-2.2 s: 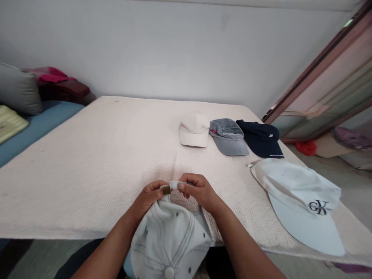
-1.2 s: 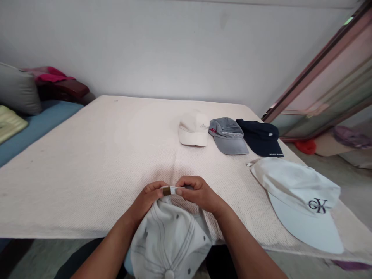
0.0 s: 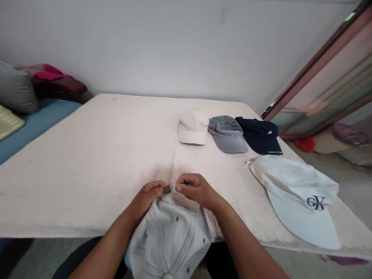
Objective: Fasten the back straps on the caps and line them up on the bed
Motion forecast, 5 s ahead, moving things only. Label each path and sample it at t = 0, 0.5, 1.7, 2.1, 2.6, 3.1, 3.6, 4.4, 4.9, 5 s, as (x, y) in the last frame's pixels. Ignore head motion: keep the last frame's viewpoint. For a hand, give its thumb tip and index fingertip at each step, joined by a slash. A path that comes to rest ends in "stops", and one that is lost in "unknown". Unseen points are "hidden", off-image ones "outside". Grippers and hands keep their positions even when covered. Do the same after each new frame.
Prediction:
right hand: (176, 188)/(179, 191) (176, 182)/(179, 188) (175, 191)/(178, 196) (175, 193)/(177, 200) (177, 194)/(177, 195) (177, 192)/(179, 195) (174, 185)/(179, 189) (176, 187)/(180, 191) (176, 191)/(178, 193) (176, 193)/(179, 195)

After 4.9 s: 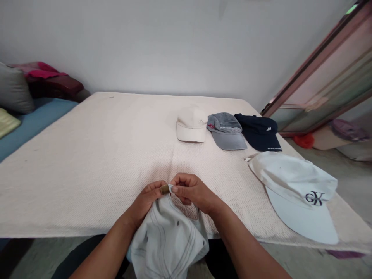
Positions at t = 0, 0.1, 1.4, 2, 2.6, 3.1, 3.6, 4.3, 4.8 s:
pale blue cap with polo logo: (169, 239) (169, 240) (169, 240) (168, 240) (166, 238) (166, 239) (169, 239) (171, 241) (180, 237)
left hand: (167, 189)/(164, 194) (167, 191)/(165, 196) (171, 190)/(167, 194) (168, 189)/(168, 191) (166, 189)/(168, 191) (167, 192)/(169, 189) (170, 195)/(171, 194) (173, 201)/(172, 200) (178, 195)/(176, 203)
right hand: (172, 189)/(175, 191) (173, 191)/(176, 193) (173, 191)/(178, 193) (172, 188)/(170, 185) (176, 191)/(171, 183) (173, 196)/(170, 188) (178, 190)/(181, 194) (174, 194)/(180, 196) (176, 199)/(182, 198)

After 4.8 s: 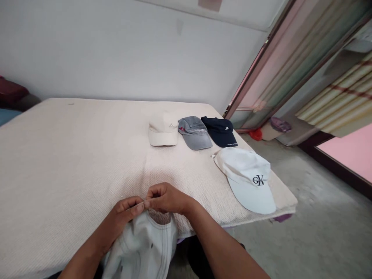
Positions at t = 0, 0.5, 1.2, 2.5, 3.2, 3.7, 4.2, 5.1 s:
pale blue cap with polo logo: (142, 246) (145, 221) (195, 181) (195, 193) (195, 193) (195, 193) (187, 181) outside
right hand: (144, 207)/(152, 205) (169, 193)/(165, 197) (201, 154)/(197, 152) unknown

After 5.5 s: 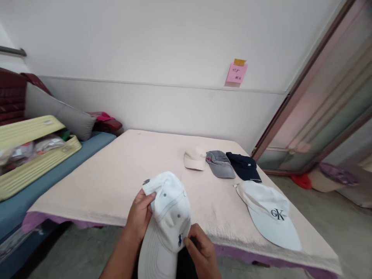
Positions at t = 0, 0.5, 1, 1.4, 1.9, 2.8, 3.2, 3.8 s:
pale blue cap with polo logo: (166, 221) (167, 206) (168, 220) (165, 220) (165, 219) (168, 234) (160, 219) (155, 211)
left hand: (158, 191)/(158, 181) (163, 216)/(173, 207) (175, 222)/(179, 224) (176, 228)/(179, 234) (179, 223)/(183, 229) (162, 209)/(164, 207) (147, 185)/(152, 188) (135, 216)/(136, 212)
right hand: (186, 237)/(188, 246) (186, 212)/(183, 213) (190, 218)/(187, 215) (183, 225)/(179, 221) (185, 221)/(183, 224) (185, 200)/(184, 204) (197, 203)/(183, 206) (185, 188)/(183, 185)

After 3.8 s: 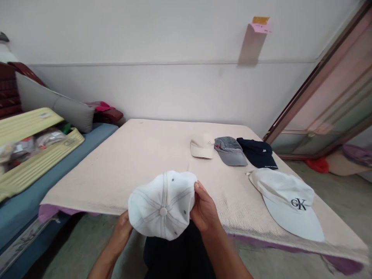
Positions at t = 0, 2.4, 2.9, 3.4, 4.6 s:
pale blue cap with polo logo: (162, 206) (132, 163) stops
white cap with CK logo: (287, 201) (287, 201) (287, 201) (287, 193) (219, 219)
right hand: (194, 181)/(192, 178) (222, 206)/(221, 204) (309, 237)/(317, 240) (307, 225)/(313, 231) (228, 243)/(223, 225)

